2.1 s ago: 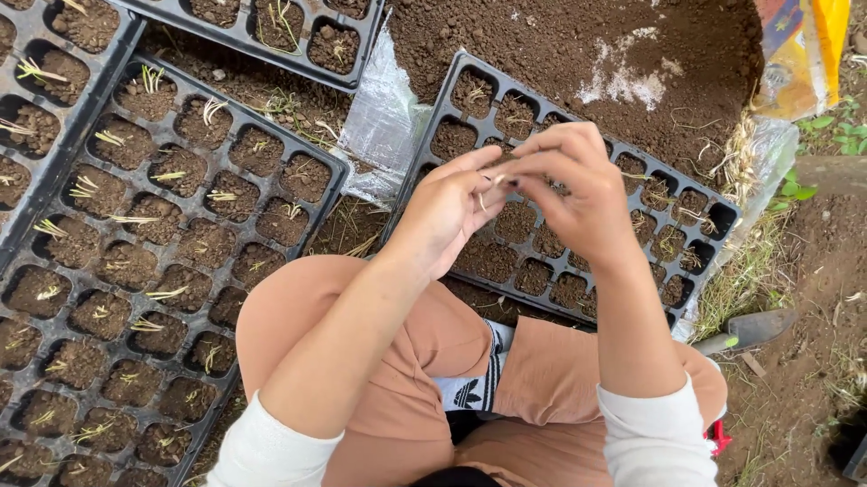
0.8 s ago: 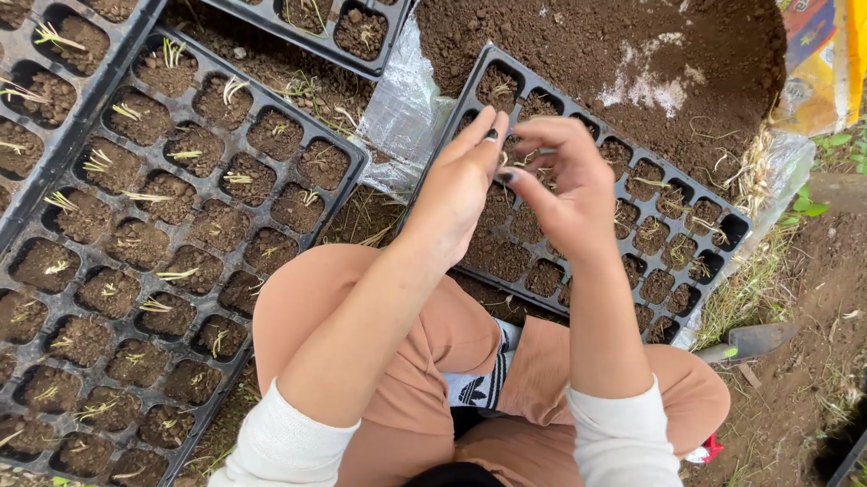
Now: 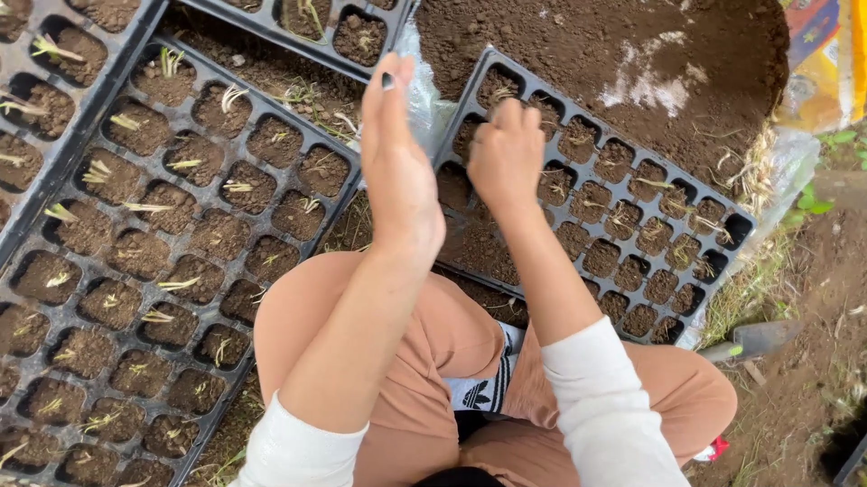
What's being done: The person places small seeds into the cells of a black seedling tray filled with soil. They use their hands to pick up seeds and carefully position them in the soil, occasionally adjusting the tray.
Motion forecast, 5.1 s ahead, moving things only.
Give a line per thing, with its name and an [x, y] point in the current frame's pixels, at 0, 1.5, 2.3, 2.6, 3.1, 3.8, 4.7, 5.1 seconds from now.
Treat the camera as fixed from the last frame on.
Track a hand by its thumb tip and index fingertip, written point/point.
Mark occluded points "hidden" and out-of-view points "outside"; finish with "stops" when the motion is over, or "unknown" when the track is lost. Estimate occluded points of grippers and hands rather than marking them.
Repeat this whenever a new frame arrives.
thin yellow-green sprout: hidden [857, 212] [623, 335] [695, 319] [678, 299] hidden [696, 307] [696, 307]
thick white sprout: hidden hidden hidden hidden hidden hidden [826, 211] [702, 294]
left hand: [398, 83]/[390, 55] [392, 101]/[384, 74] [577, 327]/[599, 329] [548, 244]/[567, 237] [550, 238]/[568, 234] [535, 241]/[539, 226] [517, 208]/[518, 204] [528, 221]/[534, 214]
right hand: [486, 141]/[488, 147] [827, 219]/[830, 215] [625, 336]/[615, 331] [698, 328]/[702, 321] [681, 305]/[680, 304] [684, 293]/[697, 292] [833, 207]/[841, 198] [706, 302]/[702, 298]

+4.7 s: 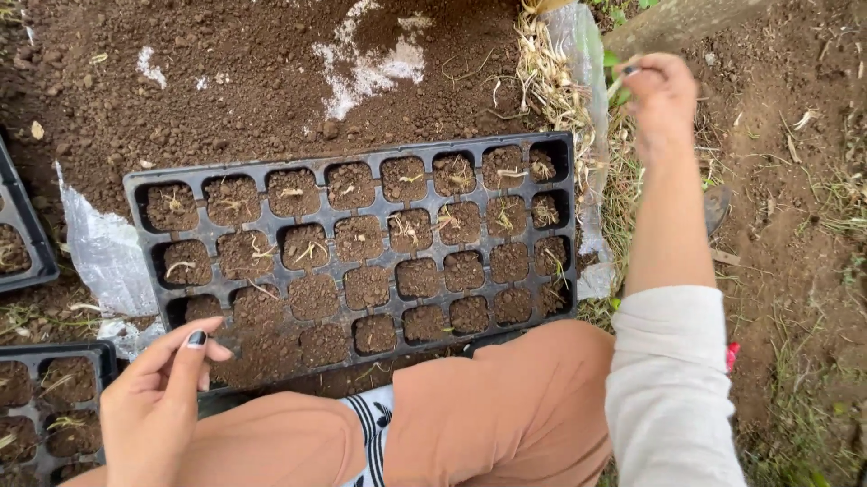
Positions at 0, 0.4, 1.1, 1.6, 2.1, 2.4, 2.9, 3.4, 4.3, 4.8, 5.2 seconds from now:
thick white sprout: [616, 85] [541, 251] [524, 265] [512, 274] stops
forked pale green sprout: hidden hidden hidden hidden hidden hidden hidden [598, 105] [512, 219] [469, 277] [469, 277]
left hand: [193, 337]/[216, 319] [200, 351]/[222, 329] [196, 349]/[219, 327] [192, 324]/[209, 311] [193, 324]/[210, 306] [194, 326]/[212, 308] [197, 325]/[216, 309] [196, 320]/[215, 307] [197, 343]/[213, 326] [199, 339]/[223, 319] [202, 312]/[219, 302]
right hand: [626, 74]/[627, 59] [553, 256]/[549, 252] [521, 266]/[510, 265] [590, 142]/[586, 133] [627, 126]/[623, 105] [597, 122]/[592, 114] [591, 139]/[594, 112] [608, 112]/[608, 106] [480, 269]/[474, 269] [482, 247]/[486, 237] [574, 67]/[569, 52]

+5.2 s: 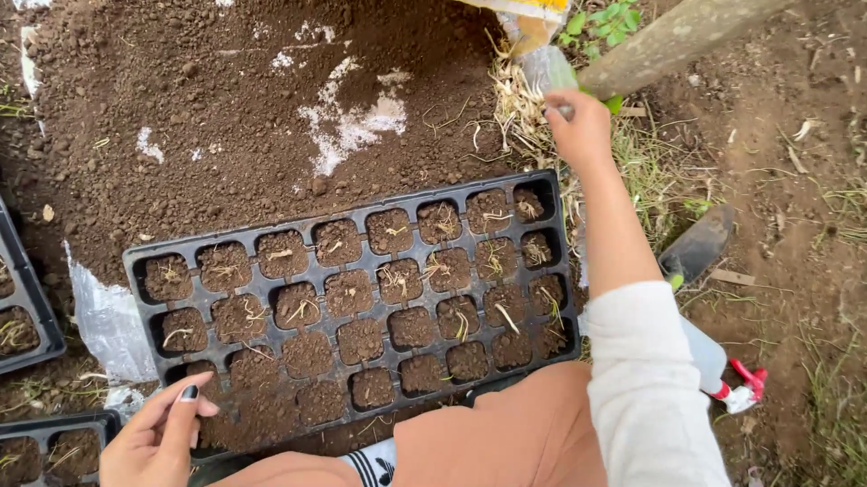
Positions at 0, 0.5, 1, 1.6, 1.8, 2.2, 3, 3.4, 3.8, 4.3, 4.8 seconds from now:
small bunch of pale sprouts: hidden hidden [574, 107] [512, 244] [476, 311] [438, 326] [461, 332] [376, 335] [385, 334] [397, 332] [410, 330]
left hand: [191, 385]/[209, 371] [190, 394]/[209, 374] [186, 403]/[211, 381] [183, 416]/[202, 395] [179, 420]/[197, 400] [184, 419]/[200, 404] [171, 437]/[190, 419] [145, 446]/[161, 429] [136, 445]/[152, 427] [156, 433]/[174, 410] [185, 390]/[204, 370]
right hand: [549, 111]/[543, 97] [544, 115]/[538, 112] [579, 97]/[573, 90] [518, 271]/[502, 257] [475, 326]/[465, 316] [422, 340]/[415, 333] [442, 360]/[434, 341] [365, 349]/[358, 340] [378, 330]/[371, 328] [365, 351]/[363, 332] [548, 138]/[550, 118]

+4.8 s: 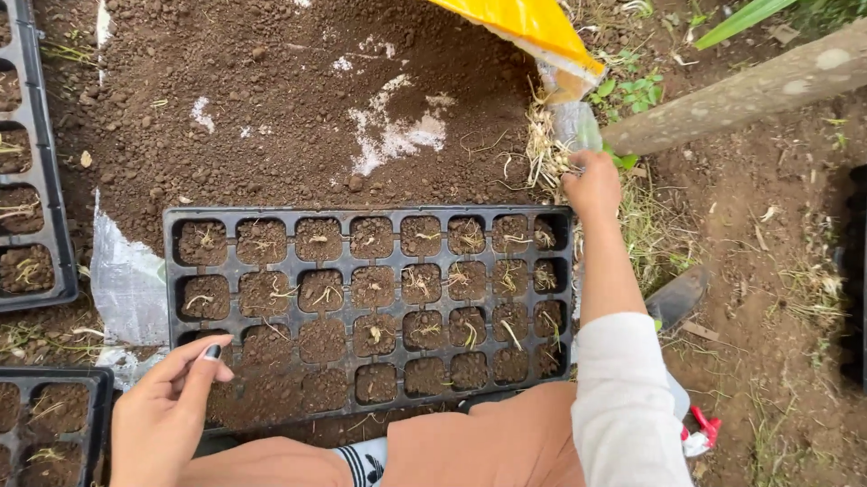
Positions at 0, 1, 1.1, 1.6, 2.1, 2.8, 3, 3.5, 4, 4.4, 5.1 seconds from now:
clump of rooted pale sprouts: [569, 168] [640, 160] [605, 181] [355, 357] [326, 344] [318, 365] [328, 360] [282, 356] hidden hidden hidden
left hand: [209, 354]/[227, 338] [206, 364]/[227, 345] [201, 368]/[223, 348] [133, 371]/[160, 351] [66, 378]/[104, 353] [67, 380]/[87, 350] [70, 379]/[92, 348] [42, 381]/[76, 346] [40, 383]/[67, 352] [37, 387]/[62, 353] [11, 396]/[49, 362]
right hand: [566, 178]/[570, 162] [648, 156]/[651, 132] [612, 177]/[607, 149] [366, 362]/[359, 344] [338, 340]/[330, 339] [339, 366]/[337, 333] [351, 363]/[351, 356] [278, 366]/[284, 335] [297, 345]/[313, 365] [233, 377]/[237, 376] [333, 388]/[331, 370]

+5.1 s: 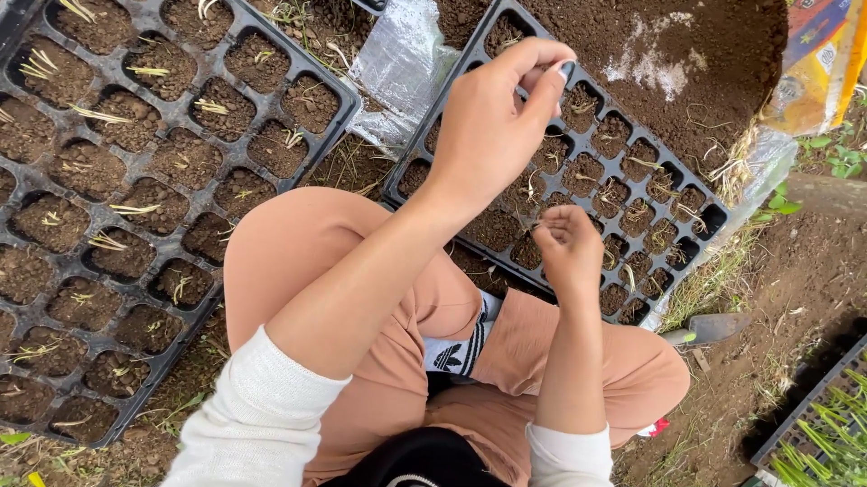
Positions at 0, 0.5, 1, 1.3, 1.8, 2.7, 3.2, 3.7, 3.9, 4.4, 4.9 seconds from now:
clump of rooted pale sprouts: hidden hidden hidden [537, 176] [491, 167] [428, 184] [429, 189] stops
left hand: [560, 73]/[575, 65] outside outside outside outside outside outside outside outside outside outside
right hand: [541, 233]/[544, 218] [458, 153]/[451, 143] [469, 144]/[468, 126] [552, 176]/[560, 175] [513, 192]/[515, 181] [440, 191]/[434, 185] [431, 184]/[428, 187] [467, 207]/[481, 183] [716, 191]/[712, 180] [723, 186]/[726, 180] [763, 233]/[766, 213]

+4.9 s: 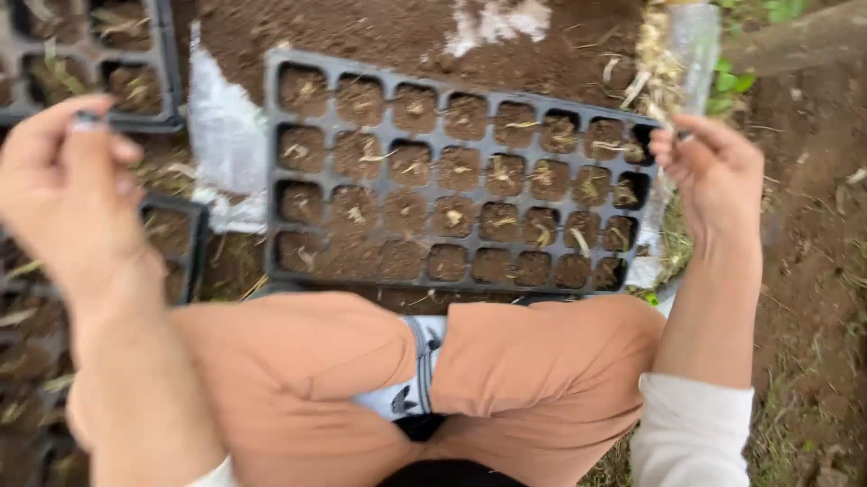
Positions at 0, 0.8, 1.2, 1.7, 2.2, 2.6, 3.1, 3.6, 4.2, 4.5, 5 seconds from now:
long yellowish sprout: [664, 124] [339, 263] stops
left hand: [91, 121]/[98, 103] [88, 120]/[99, 101] [89, 117]/[102, 92] [108, 124]/[119, 96] [139, 130]/[144, 103] [138, 122]/[145, 97] [137, 117]/[147, 101] [132, 118]/[144, 106] [132, 119]/[146, 109] [131, 121]/[144, 110] [127, 126]/[142, 113]
right hand: [674, 145]/[667, 121] [357, 262]/[352, 258] [370, 262]/[373, 269] [374, 272]/[353, 249] [659, 88]/[660, 80] [686, 78]/[686, 63] [722, 84]/[734, 63] [704, 87]/[704, 69] [752, 75]/[740, 55] [673, 122]/[667, 111] [743, 91]/[741, 77]

